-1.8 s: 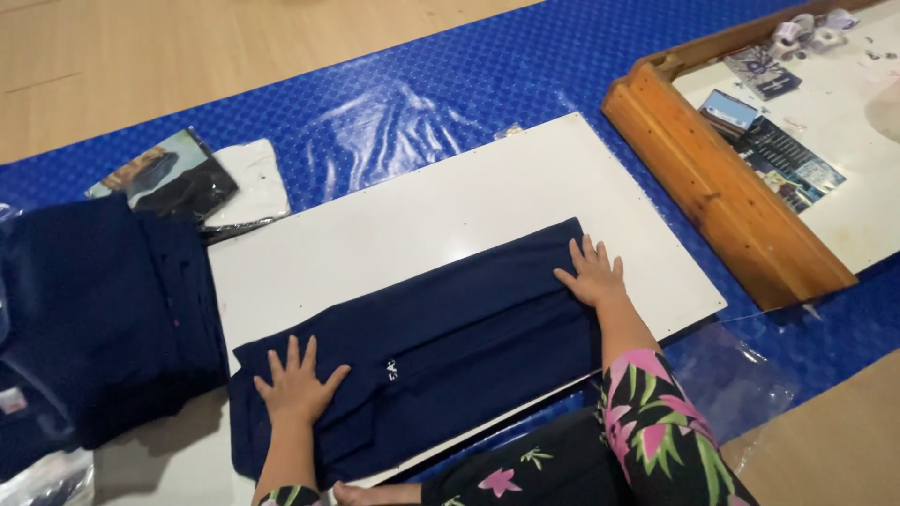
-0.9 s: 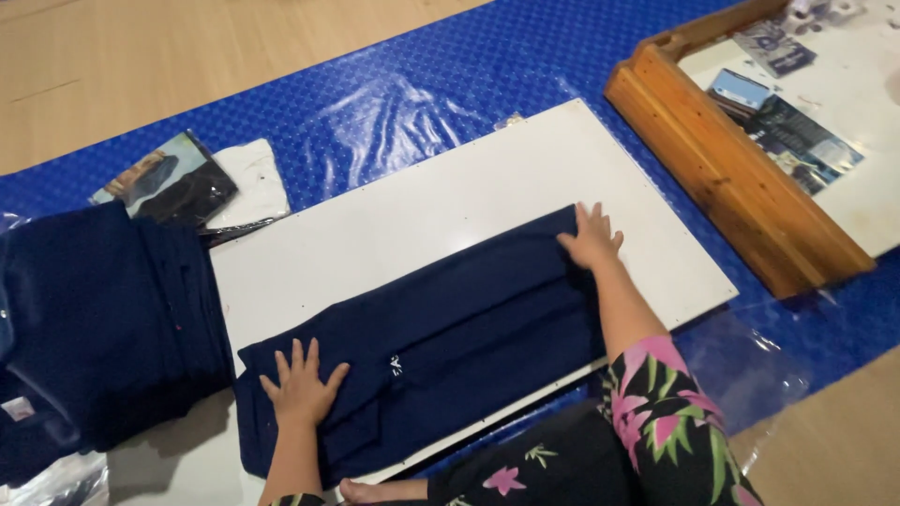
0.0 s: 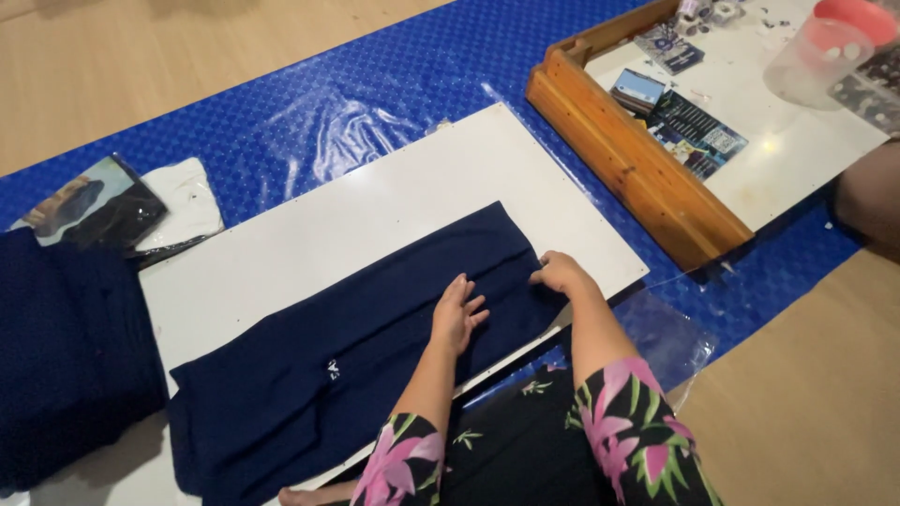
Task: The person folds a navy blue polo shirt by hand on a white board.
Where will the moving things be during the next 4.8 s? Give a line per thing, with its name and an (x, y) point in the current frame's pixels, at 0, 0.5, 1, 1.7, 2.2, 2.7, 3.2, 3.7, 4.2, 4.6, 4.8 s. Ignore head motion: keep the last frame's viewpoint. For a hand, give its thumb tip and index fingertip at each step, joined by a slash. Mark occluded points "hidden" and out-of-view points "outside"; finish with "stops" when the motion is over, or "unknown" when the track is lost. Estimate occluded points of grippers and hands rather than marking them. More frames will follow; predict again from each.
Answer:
navy blue polo shirt: (368, 354) (349, 371) (345, 374) (347, 370) (350, 378) (338, 373) (321, 374) (375, 330) (340, 336) (333, 320) (329, 305)
left hand: (462, 280)/(463, 276) (457, 279)/(443, 280) (454, 296)/(432, 282) (488, 351)/(465, 309) (487, 355)/(462, 309) (458, 281)/(434, 286) (425, 300)/(413, 278) (441, 261)/(429, 239) (278, 366)/(266, 353) (299, 360)/(280, 359) (361, 333)/(366, 338)
right hand: (526, 281)/(538, 264) (476, 313)/(481, 300) (466, 267)/(464, 244) (442, 274)/(445, 248) (474, 268)/(485, 246) (456, 328)/(453, 296) (382, 385)/(402, 381) (370, 386)/(364, 343) (366, 429)/(381, 410) (392, 358)/(392, 335) (408, 306)/(414, 288)

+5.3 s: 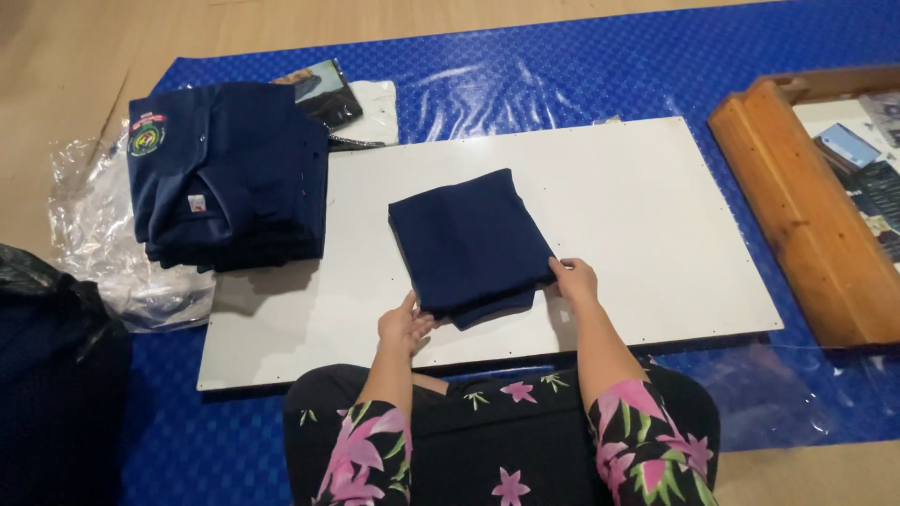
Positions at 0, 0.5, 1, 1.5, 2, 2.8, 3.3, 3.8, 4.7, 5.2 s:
navy blue polo shirt: (471, 246) (472, 249) (474, 258) (475, 260) (475, 265) (497, 289) (481, 273) (478, 270) (473, 276) (486, 313)
left hand: (414, 289)/(421, 310) (425, 298)/(406, 290) (430, 313)/(423, 323) (430, 307)/(417, 306) (440, 309)/(423, 312) (385, 250)/(391, 237) (416, 296)/(411, 305) (413, 294)/(410, 307) (412, 283)/(406, 293) (406, 278)/(407, 279)
right hand: (550, 261)/(562, 264) (555, 262)/(558, 252) (547, 275)/(558, 278) (553, 264)/(557, 267) (539, 283)/(549, 283) (595, 221)/(587, 205) (540, 270)/(550, 273) (545, 265)/(548, 276) (538, 263)/(545, 273) (555, 258)/(549, 270)

